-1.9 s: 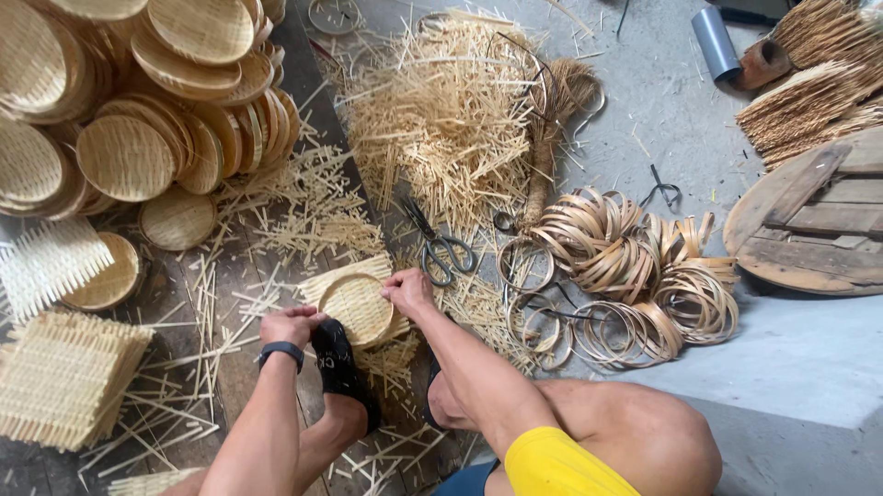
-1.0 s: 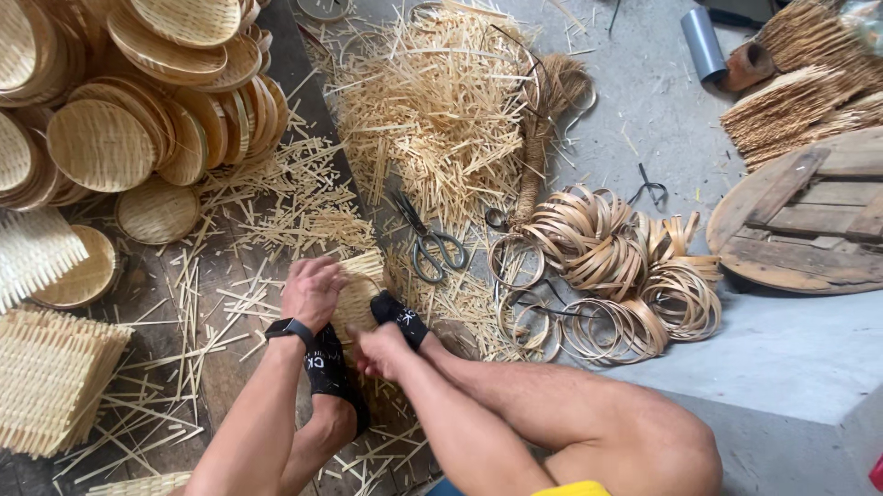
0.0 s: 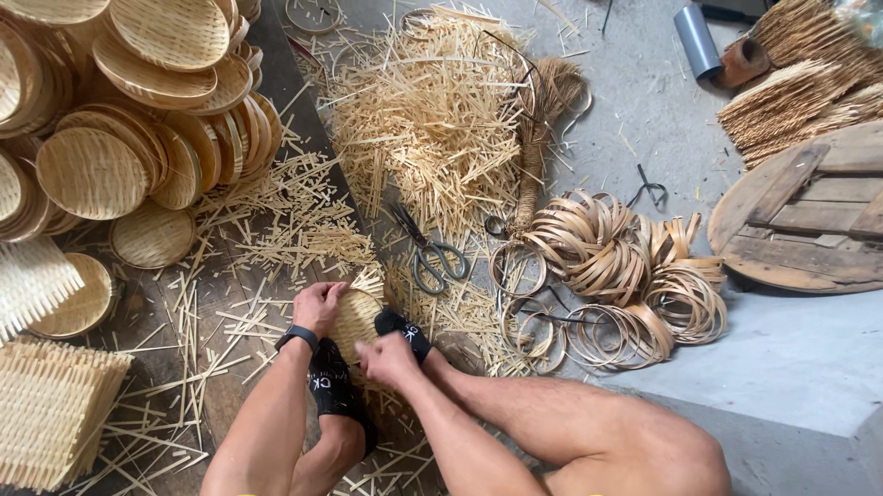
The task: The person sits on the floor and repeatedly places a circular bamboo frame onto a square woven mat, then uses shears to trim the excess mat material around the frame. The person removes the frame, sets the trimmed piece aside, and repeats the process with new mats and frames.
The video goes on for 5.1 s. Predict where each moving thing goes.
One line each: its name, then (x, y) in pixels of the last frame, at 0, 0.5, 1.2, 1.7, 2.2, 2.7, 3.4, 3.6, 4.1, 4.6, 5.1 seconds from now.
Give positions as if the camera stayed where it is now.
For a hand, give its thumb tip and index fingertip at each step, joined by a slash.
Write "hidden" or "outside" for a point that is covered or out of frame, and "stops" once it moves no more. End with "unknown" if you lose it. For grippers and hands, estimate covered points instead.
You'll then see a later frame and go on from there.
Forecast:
large metal shears: (426, 251) (426, 251) (426, 251) (427, 247) (432, 259) (419, 291) (429, 298) (419, 298) (412, 288) (416, 286) (423, 285)
circular bamboo frame: (352, 325) (349, 325) (359, 320) (352, 318) (355, 312) stops
left hand: (347, 277)/(341, 280) (345, 273)/(344, 279) (373, 359)/(378, 347) (362, 326)/(344, 290) (358, 329)/(356, 287) (376, 317)/(345, 290) (378, 316)/(347, 288) (384, 323)/(359, 289) (378, 328)/(364, 290) (375, 320)/(345, 288) (363, 334)/(362, 291)
right hand: (355, 347)/(365, 366) (356, 288)/(370, 296) (466, 275)/(479, 274) (442, 286)/(457, 259) (435, 289)/(447, 264) (426, 309)/(443, 285) (425, 320)/(445, 326) (425, 314)/(444, 293) (427, 295)/(441, 282) (434, 292)/(442, 280) (438, 288)/(445, 278)

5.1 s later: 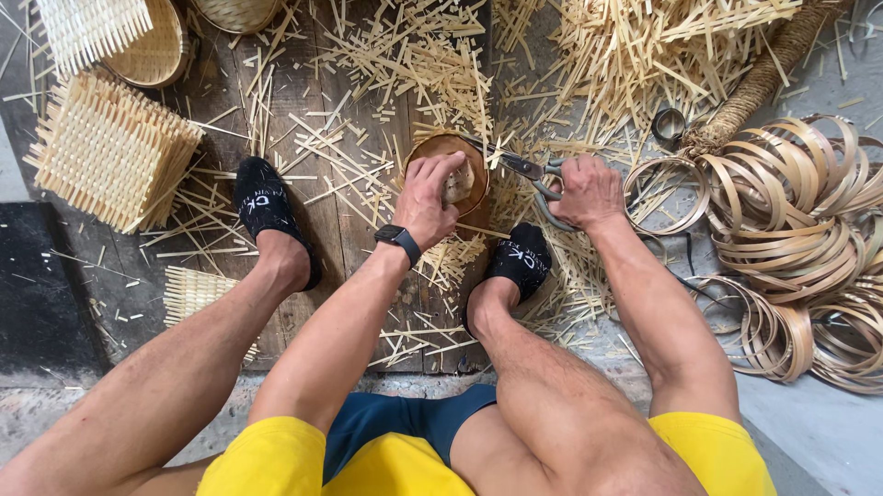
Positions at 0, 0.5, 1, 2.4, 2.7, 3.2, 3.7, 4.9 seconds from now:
large metal shears: (535, 174) (530, 169) (522, 164) (571, 146) stops
round wooden mold with block handle: (448, 175) (439, 168) (443, 169) (454, 179) (460, 187) (465, 197) (456, 189) (473, 188)
woven bamboo mat: (448, 175) (438, 168) (443, 166) hidden hidden hidden hidden (428, 168)
circular bamboo frame: (448, 175) (438, 168) (443, 169) (456, 179) (461, 186) (467, 197) (457, 190) (428, 168)
left hand: (442, 208)/(459, 157) (460, 203)/(461, 168) (458, 196)/(440, 141) (456, 204)/(431, 161) (438, 160)/(430, 144) (446, 172)/(436, 164) (437, 208)/(438, 212) (406, 122)/(423, 147)
right hand: (551, 184)/(566, 175) (543, 182)/(565, 166) (533, 186)/(557, 166) (559, 181)/(597, 160) (491, 179)/(499, 160) (491, 177)/(496, 170) (489, 209)/(491, 213) (480, 200)/(488, 190)

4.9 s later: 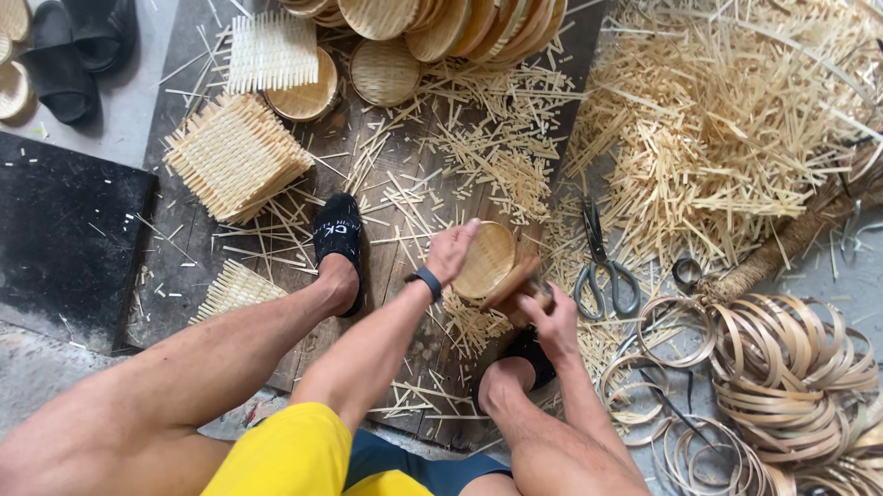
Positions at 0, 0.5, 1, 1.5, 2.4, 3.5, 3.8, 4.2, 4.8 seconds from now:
round wooden mold with block handle: (516, 287) (537, 292) (503, 266) (487, 247) hidden hidden hidden hidden hidden
woven bamboo mat: (481, 259) (438, 159) (370, 6) (370, 6) hidden hidden hidden hidden hidden
circular bamboo frame: (481, 259) (438, 159) (370, 6) (370, 6) hidden hidden hidden hidden hidden
woven bamboo mat: (236, 154) (236, 154) (236, 154) (229, 142) (488, 254) (486, 268) stops
circular bamboo frame: (676, 331) (676, 331) (676, 331) (676, 331) (676, 331) (675, 349) (676, 379) (647, 393) outside
left hand: (476, 218)/(479, 241) outside (487, 252)/(481, 240) (257, 174)/(246, 164) (482, 317)/(496, 283) (423, 241)/(396, 220) (413, 230)/(388, 204) (576, 293)/(591, 301) (538, 261)/(507, 332)
right hand: (521, 298)/(527, 292) (555, 300)/(545, 292) (540, 272)/(521, 264) (512, 265)/(508, 255) (514, 271)/(521, 269) (626, 362)/(630, 365) (638, 371)/(636, 365) (701, 399)/(671, 382) (526, 353)/(547, 355)

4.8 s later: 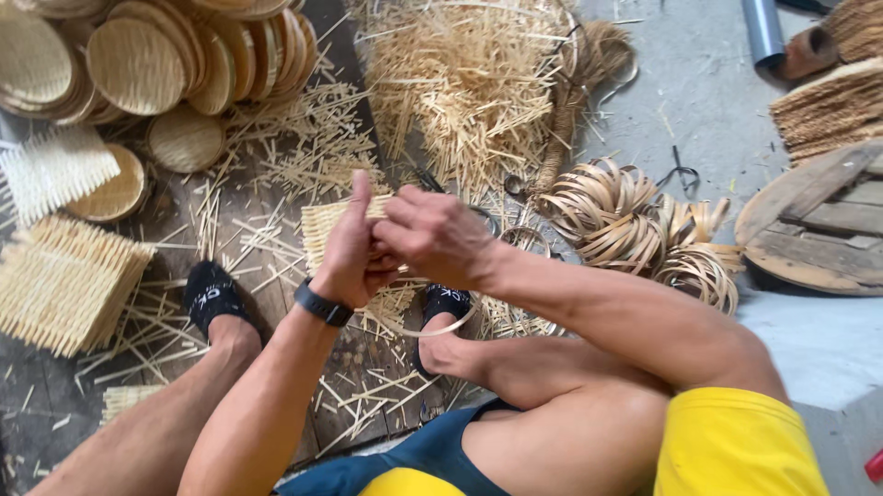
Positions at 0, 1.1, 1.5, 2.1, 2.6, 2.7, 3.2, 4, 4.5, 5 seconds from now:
circular bamboo frame: (421, 287) (346, 232) (346, 224) (348, 231) (347, 235) (348, 234) (343, 234) (340, 227) (343, 229) (347, 227)
left hand: (355, 177)/(366, 241) (330, 180)/(318, 203) (318, 214)/(315, 211) (320, 237)/(312, 228) (318, 237)/(311, 232) (319, 240)/(311, 236) (324, 237)/(314, 232) (354, 194)/(354, 194) (353, 195)/(353, 194) (352, 192)/(354, 203)
right hand: (383, 243)/(396, 234) (374, 175)/(407, 200) (389, 212)/(395, 205) (385, 229)/(388, 220) (385, 228)/(386, 221) (385, 227)/(386, 221) (380, 224)/(385, 215) (360, 264)/(365, 283) (361, 268)/(363, 288) (375, 213)/(385, 223)

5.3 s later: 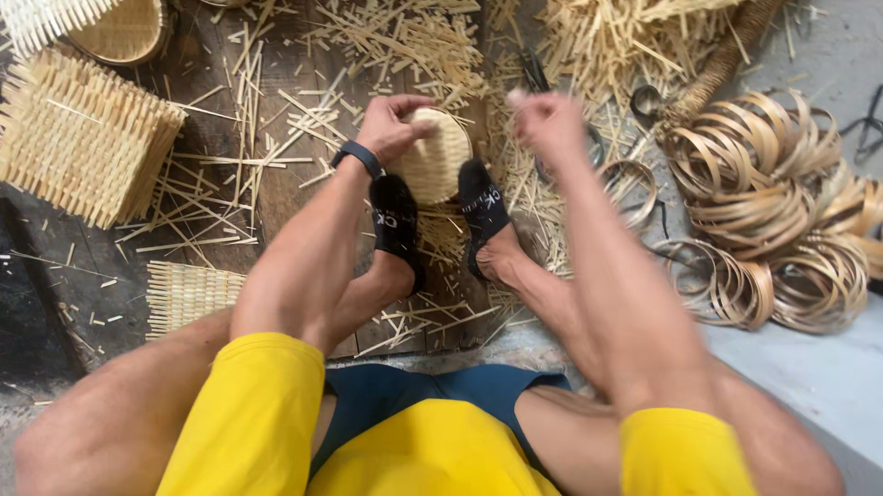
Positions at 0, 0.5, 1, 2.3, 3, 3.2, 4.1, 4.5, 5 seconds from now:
large metal shears: (549, 105) (549, 105) (550, 134) (525, 156) (520, 148) (512, 139) (513, 140) (521, 143) (513, 141)
round wooden mold with block handle: hidden (424, 151) (435, 132) (447, 154) (442, 155) (442, 154) (435, 154) stops
woven bamboo mat: (430, 157) (427, 152) (438, 134) (447, 154) (442, 155) (442, 154) (434, 153) stops
circular bamboo frame: (429, 157) (422, 151) (432, 134) (446, 154) (441, 155) (441, 154) (434, 154) stops
left hand: (447, 121)/(445, 97) (408, 195)/(417, 183) (454, 169)/(425, 111) (439, 188)/(449, 140) (435, 181)/(446, 137) (433, 184)/(451, 140) (454, 186)/(431, 125) (454, 175)/(408, 129) (439, 173)/(423, 128)
right hand: (508, 98)/(513, 116) (568, 161)/(582, 142) (536, 184)/(538, 165) (526, 168)/(552, 158) (528, 157)/(543, 145) (523, 156)/(544, 144) (526, 165)/(544, 142) (530, 163)/(547, 150) (520, 165)/(540, 144)

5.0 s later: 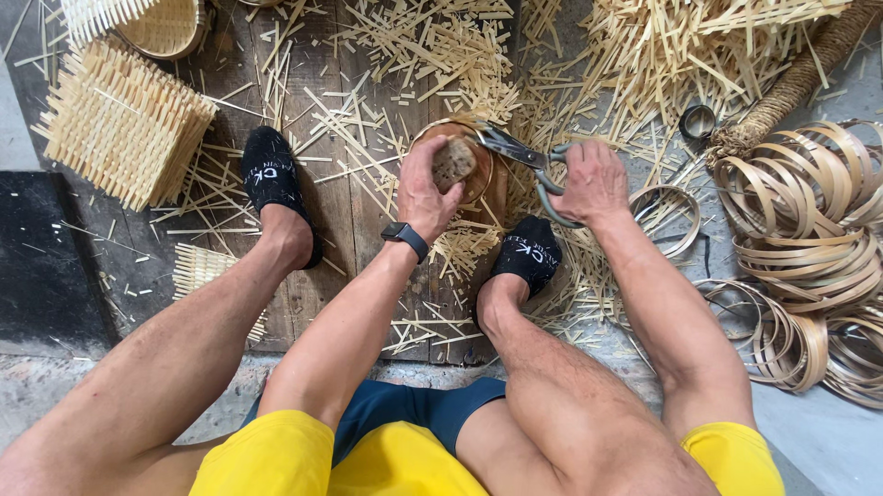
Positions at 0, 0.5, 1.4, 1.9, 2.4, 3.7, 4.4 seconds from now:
large metal shears: (539, 161) (536, 163) (584, 131) stops
round wooden mold with block handle: (453, 164) (459, 170) (471, 198) (458, 187) (453, 175) (482, 177) (420, 189)
woven bamboo mat: (453, 163) hidden hidden hidden hidden outside hidden
circular bamboo frame: (453, 164) (459, 170) (471, 194) (458, 188) (452, 175) outside hidden
left hand: (459, 186)/(446, 139) (453, 195)/(472, 157) (463, 159)/(463, 147) (429, 190)/(435, 188) (424, 179)/(427, 170) (416, 19)/(397, 77) (252, 180)/(255, 158)
right hand: (551, 183)/(575, 163) (549, 184)/(576, 162) (497, 187)/(500, 178) (493, 195)/(491, 200) (498, 179)/(496, 187) (503, 185)/(485, 173) (472, 175)/(467, 167)

